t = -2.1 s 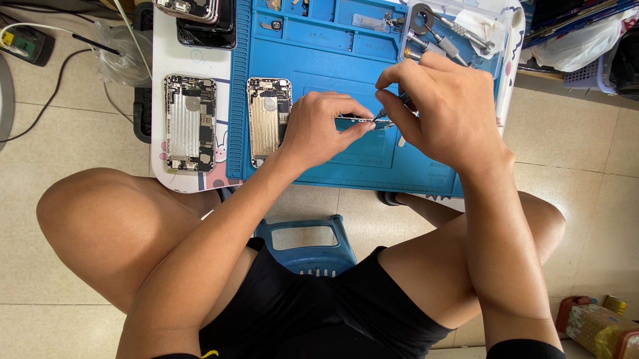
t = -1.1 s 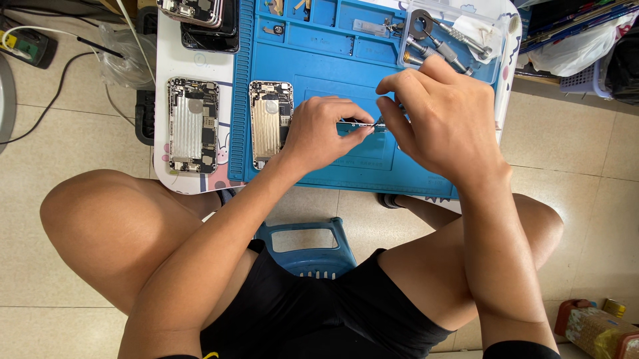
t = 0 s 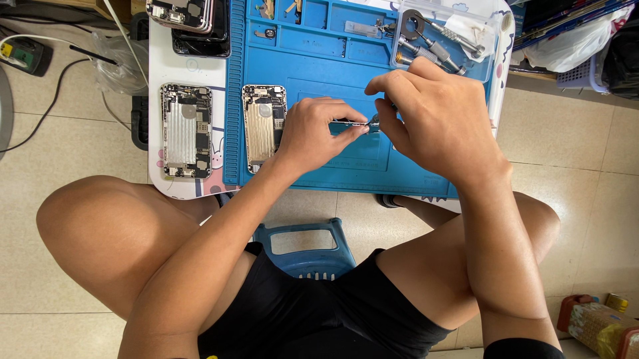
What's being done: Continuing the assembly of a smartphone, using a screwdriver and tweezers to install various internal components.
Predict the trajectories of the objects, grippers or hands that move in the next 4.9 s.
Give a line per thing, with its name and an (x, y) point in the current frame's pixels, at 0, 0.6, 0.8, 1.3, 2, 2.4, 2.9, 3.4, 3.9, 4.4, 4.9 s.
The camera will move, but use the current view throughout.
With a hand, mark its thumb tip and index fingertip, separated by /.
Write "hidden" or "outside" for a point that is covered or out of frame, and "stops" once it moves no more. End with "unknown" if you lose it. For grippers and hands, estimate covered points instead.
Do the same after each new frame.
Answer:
phone screen assembly: (339, 122) (339, 122) (338, 122) (341, 119) (345, 123) (352, 124) (354, 123) (353, 121) (351, 122) (344, 126) (334, 133)
teal precision screwdriver: (382, 115) (388, 113) (384, 117) (407, 119) (419, 123) (440, 119) (535, 112) (519, 109) (528, 103) (441, 109) (404, 111)
left hand: (366, 125)/(365, 122) (366, 126)/(365, 123) (365, 126)/(365, 123) (364, 125)/(366, 121) (370, 124)/(367, 125) (372, 124)/(368, 125) (369, 121)/(367, 124) (369, 119)/(367, 122) (363, 115)/(369, 113) (348, 131)/(359, 124) (354, 139)/(361, 128)
right hand: (384, 94)/(379, 91) (375, 97)/(381, 94) (366, 97)/(382, 100) (400, 107)/(403, 97) (413, 114)/(418, 106) (428, 111)/(423, 116) (534, 98)/(518, 110) (519, 100)/(505, 107) (528, 88)/(510, 102) (432, 97)/(425, 108) (392, 101)/(386, 111)

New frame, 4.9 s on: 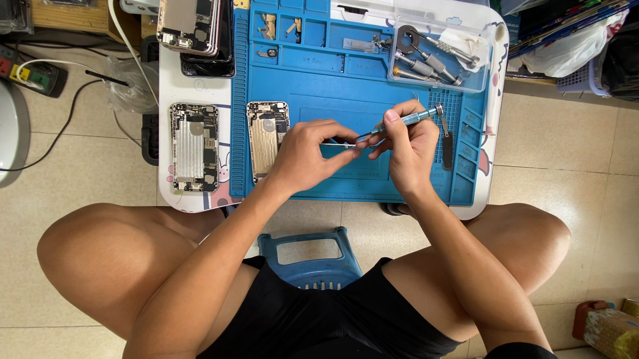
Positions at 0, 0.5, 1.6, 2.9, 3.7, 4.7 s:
phone screen assembly: (335, 145) (335, 142) (333, 139) (329, 138) (324, 138) (324, 135)
teal precision screwdriver: (401, 122) (401, 120) (400, 115) (391, 118) (379, 124) (369, 116)
left hand: (355, 150)/(361, 140) (353, 136)/(357, 129) (356, 133)/(358, 127) (348, 142)/(356, 133) stops
right hand: (390, 112)/(385, 122) (402, 106)/(389, 119) (397, 100)/(387, 114) (381, 105)/(372, 121) (359, 115)/(362, 128) (353, 114)/(360, 94)

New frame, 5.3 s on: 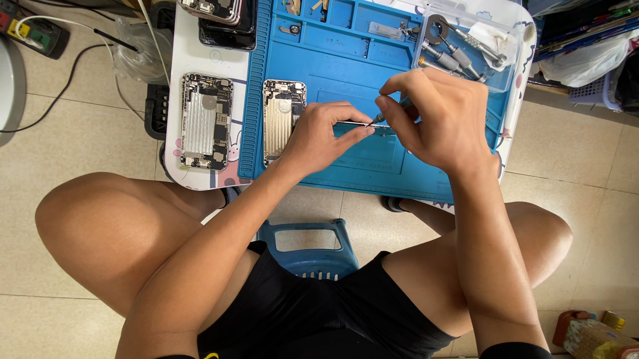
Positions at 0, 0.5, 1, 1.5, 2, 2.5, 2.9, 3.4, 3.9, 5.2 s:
phone screen assembly: (345, 123) (345, 122) (345, 122) (345, 122) (346, 121) (346, 122) (346, 121) (347, 122) (348, 118) (363, 124)
teal precision screwdriver: (392, 109) (391, 109) (389, 110) (392, 111) (394, 110) (392, 113) (392, 111) (393, 112) (395, 111) (426, 108)
right hand: (389, 92)/(388, 93) (386, 99)/(385, 94) (395, 96)/(384, 95) (386, 91)/(384, 94) (379, 92)/(383, 94) (373, 96)/(380, 97) (376, 94)/(384, 99) (379, 88)/(383, 96) (382, 92)/(383, 97) (416, 92)/(423, 82)

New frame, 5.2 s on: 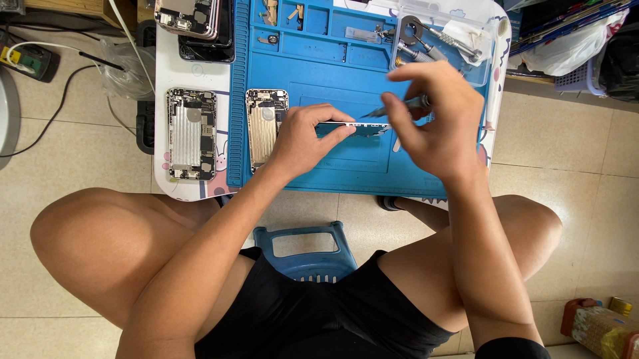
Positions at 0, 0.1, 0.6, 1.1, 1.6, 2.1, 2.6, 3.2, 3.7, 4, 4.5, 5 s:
phone screen assembly: (344, 126) (348, 126) (349, 127) (352, 126) (354, 133) (362, 120) (350, 130) stops
teal precision screwdriver: (399, 107) (424, 101) (460, 104) (410, 125) (418, 144) (418, 137) (406, 143) (407, 145) (405, 144) (407, 145) (405, 146) (413, 147)
left hand: (354, 127)/(355, 124) (356, 130)/(356, 124) (349, 125)/(357, 126) (357, 125)/(359, 118) (351, 117)/(354, 101) (368, 134)/(367, 109) (355, 131)/(359, 127) (359, 133)/(363, 132) (357, 133)/(362, 130) (358, 134)/(362, 129) (359, 136)/(362, 129) (370, 130)/(371, 132)
right hand: (388, 92)/(394, 82) (415, 87)/(421, 84) (457, 94)/(437, 109) (389, 123)/(387, 119) (384, 150)/(384, 133) (391, 128)/(391, 128) (383, 135)/(381, 129) (381, 139)/(380, 137) (381, 139)/(383, 133) (382, 141)/(388, 138) (382, 139)/(386, 139) (387, 140)/(389, 128)

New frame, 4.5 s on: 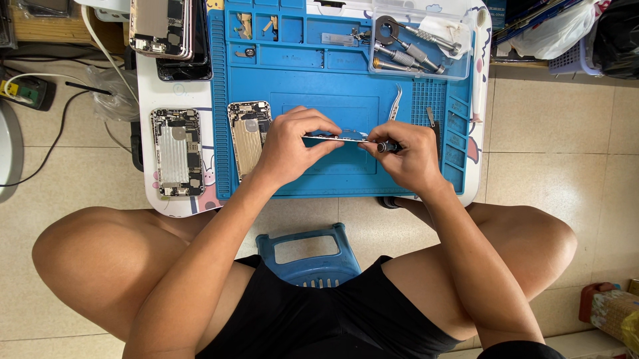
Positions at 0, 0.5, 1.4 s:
teal precision screwdriver: (387, 147) (394, 147) (494, 121)
left hand: (340, 140)/(341, 133) (350, 134)/(351, 136) (357, 133)/(356, 137)
right hand: (365, 141)/(368, 141) (369, 142)/(369, 130) (484, 103)/(472, 107)

